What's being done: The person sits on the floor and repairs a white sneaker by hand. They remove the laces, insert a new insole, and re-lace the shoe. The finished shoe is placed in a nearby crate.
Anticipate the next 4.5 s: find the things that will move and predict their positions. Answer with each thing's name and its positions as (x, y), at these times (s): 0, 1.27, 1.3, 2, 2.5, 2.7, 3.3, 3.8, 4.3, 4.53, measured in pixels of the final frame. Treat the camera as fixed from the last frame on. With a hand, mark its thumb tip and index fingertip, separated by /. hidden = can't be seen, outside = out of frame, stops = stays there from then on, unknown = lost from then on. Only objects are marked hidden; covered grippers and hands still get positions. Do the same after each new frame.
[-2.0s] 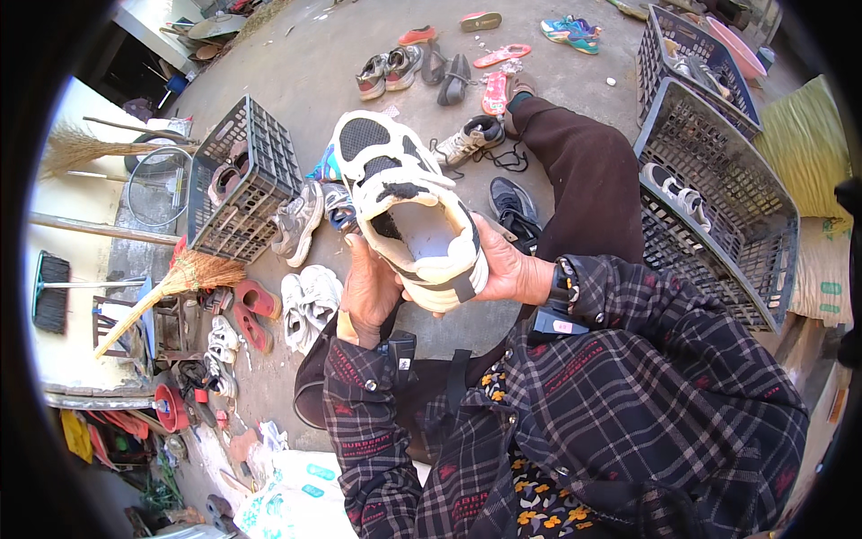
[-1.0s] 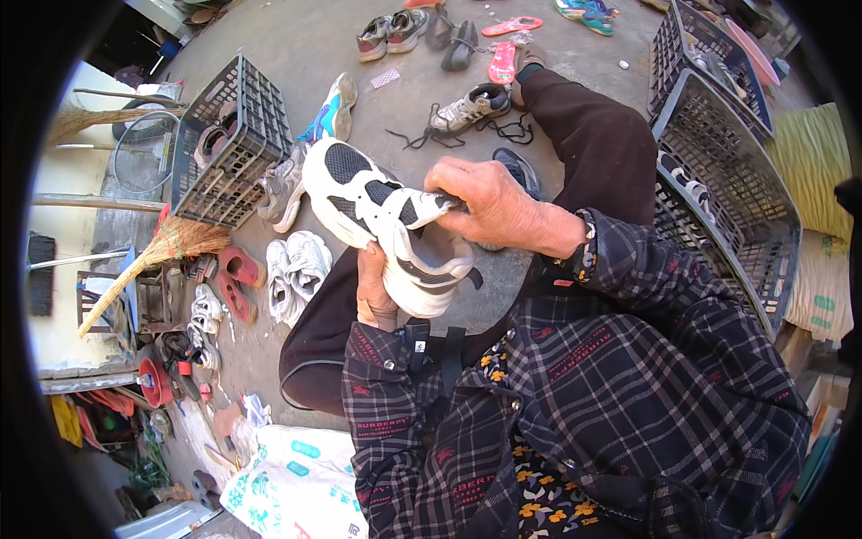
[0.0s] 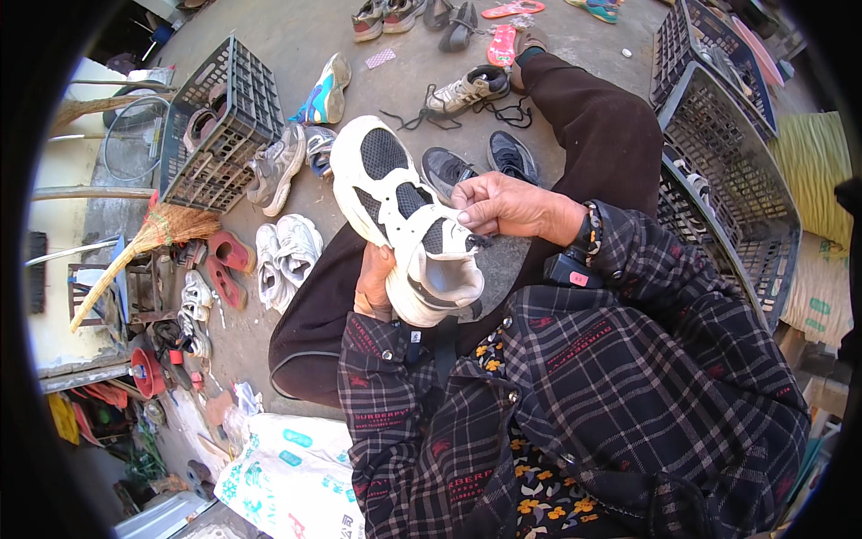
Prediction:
white and black velcro sneaker: (404, 222) (396, 206) (399, 207) (407, 167) (439, 216) (447, 184) (434, 143) (331, 187) (305, 253) (299, 249)
left hand: (382, 246)/(408, 211) (402, 230)/(373, 202) (405, 231)/(375, 203) (413, 235)/(349, 181) (386, 240)/(355, 217) (434, 258)/(370, 200) (421, 225)/(376, 154) (347, 254)/(345, 201) (281, 275)/(344, 225) (277, 285)/(316, 234)
right hand: (461, 216)/(466, 214) (445, 187)/(429, 185) (445, 182)/(430, 187) (422, 151)/(413, 153) (453, 169)/(436, 173) (480, 135)/(453, 133) (459, 108)/(419, 110) (390, 124)/(370, 96) (252, 194)/(249, 177) (243, 181)/(241, 172)

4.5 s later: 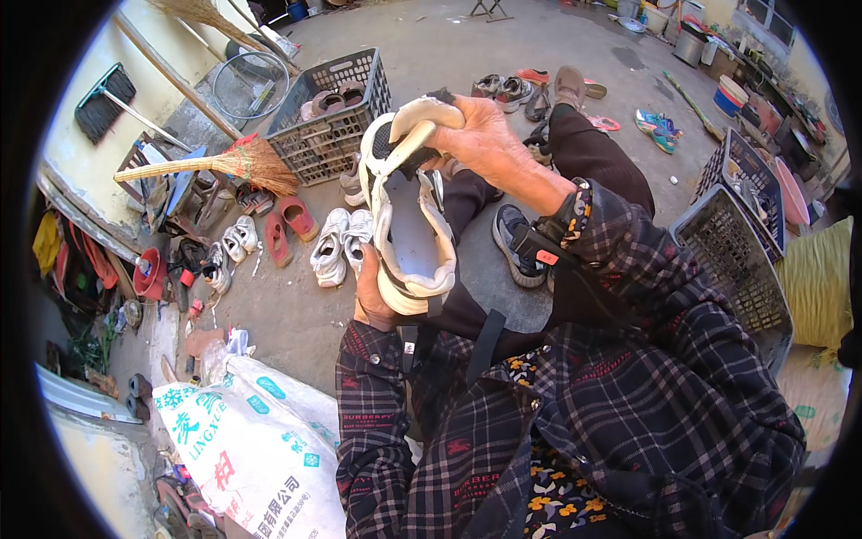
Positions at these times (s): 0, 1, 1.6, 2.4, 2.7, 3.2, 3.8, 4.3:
white and black velcro sneaker: (407, 213) (403, 171) (317, 152) (389, 140) (399, 140) (418, 149) (423, 151) (453, 121)
left hand: (362, 238)/(409, 221) (419, 218)/(421, 218) (312, 181)/(299, 177) (386, 175)/(377, 175) (408, 184)/(409, 181) (429, 208)/(432, 205) (428, 211)/(431, 219) (428, 205)/(435, 203)
right hand: (418, 132)/(413, 127) (409, 148)/(400, 142) (380, 136)/(355, 144) (448, 141)/(428, 139) (448, 158)/(434, 157) (465, 160)/(461, 152) (463, 158)/(458, 152) (509, 125)/(511, 128)

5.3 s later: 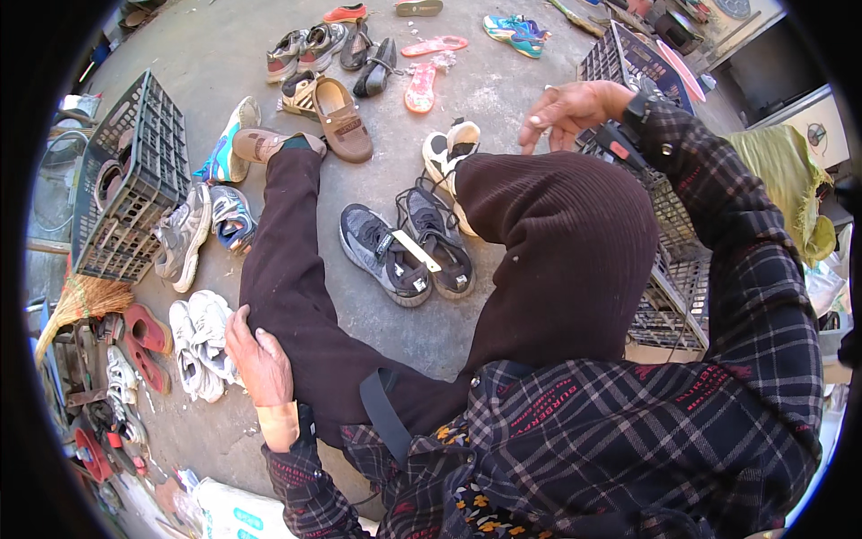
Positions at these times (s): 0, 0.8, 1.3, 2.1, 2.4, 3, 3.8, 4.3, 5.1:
white and black velcro sneaker: (448, 162) (442, 155) (441, 149) (440, 152) (439, 150) (444, 153) (445, 150) (472, 142) (472, 142)
right hand: (534, 124)/(521, 142) (465, 164)/(454, 154) (465, 162)/(470, 155) (449, 139)/(451, 139) (455, 146)/(458, 145) (478, 155)/(478, 153) (484, 162)/(488, 163) (543, 153)/(528, 179) (584, 138)/(550, 166)

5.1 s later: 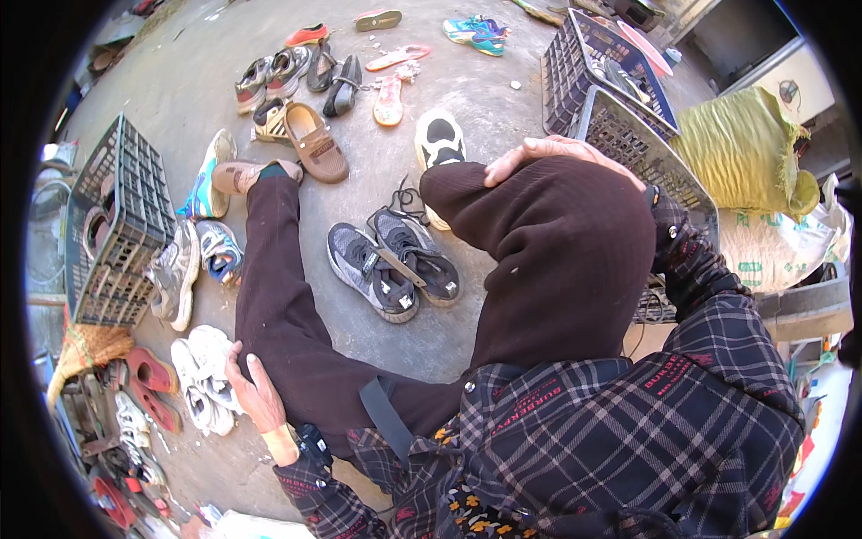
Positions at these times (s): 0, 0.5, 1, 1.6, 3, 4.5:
left hand: (247, 358)/(236, 346) (246, 376)/(233, 360) (238, 374)/(227, 360) (239, 373)/(229, 358) (321, 363)/(319, 351) (365, 327)/(361, 318)
right hand: (543, 151)/(512, 182) (520, 234)/(493, 186) (502, 314)/(473, 327) (499, 283)/(493, 279) (489, 181)/(476, 177) (511, 185)/(494, 220)

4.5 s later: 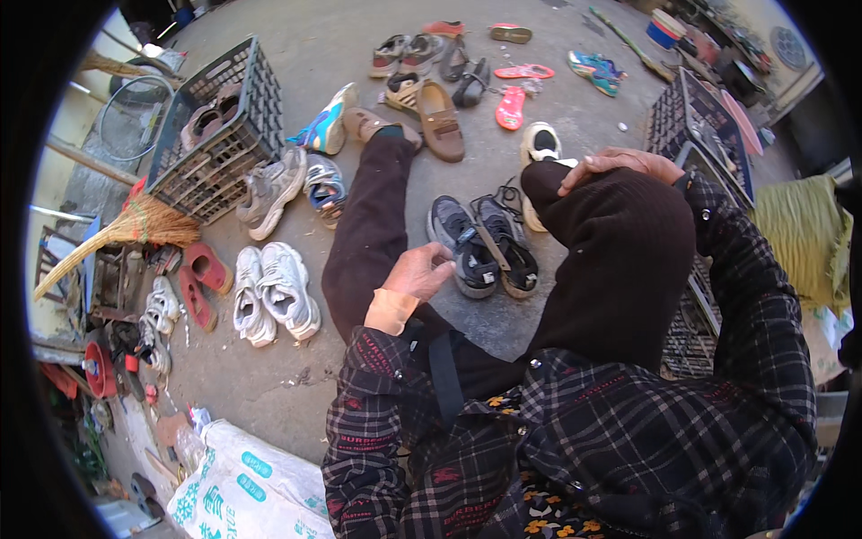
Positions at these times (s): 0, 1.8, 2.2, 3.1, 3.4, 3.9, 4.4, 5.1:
white and black velcro sneaker: (541, 148) (334, 178) (334, 173) (502, 117) (506, 142) (509, 152) (504, 136) (495, 146)
left hand: (451, 263)/(447, 259) (349, 201)/(369, 207) (344, 191)/(340, 200) (507, 198)/(530, 178) (518, 221)/(535, 202) (532, 221)/(539, 191) (501, 143)/(516, 146) (520, 171)/(503, 154)
right hand: (599, 159)/(581, 188) (627, 182)/(612, 208) (599, 182)/(593, 218) (591, 102)/(571, 91) (552, 165)/(537, 124) (548, 156)/(538, 136) (548, 153)/(542, 127) (537, 165)/(525, 150)

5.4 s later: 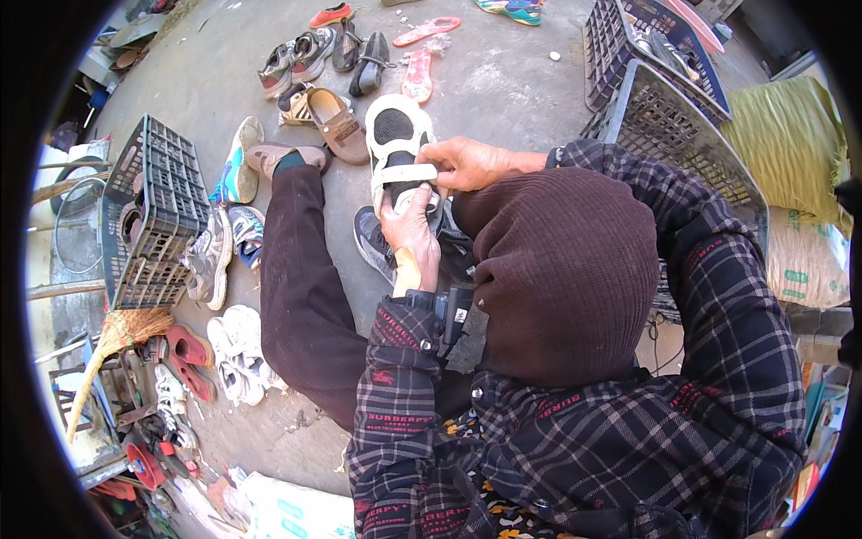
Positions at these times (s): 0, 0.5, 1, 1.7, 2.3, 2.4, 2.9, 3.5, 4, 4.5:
white and black velcro sneaker: (403, 159) (402, 165) (399, 172) (400, 171) (388, 122) (393, 102) (618, 47) (647, 184) (638, 197) (646, 198)
left hand: (426, 183)/(398, 173) (441, 191)/(395, 192) (414, 199)/(388, 193) (413, 202)/(386, 194) (383, 160)/(377, 146) (381, 146)/(382, 128) (288, 197)/(320, 161) (215, 315)/(225, 299) (224, 324)/(235, 312) (230, 353)/(235, 340)
right hand: (435, 181)/(416, 172) (422, 178)/(425, 184) (427, 179)/(431, 188) (427, 197)/(434, 204) (423, 146)/(400, 138) (427, 121)/(397, 118) (668, 31)/(631, 10) (663, 191)/(656, 192) (650, 224)/(653, 221) (658, 218)/(663, 223)

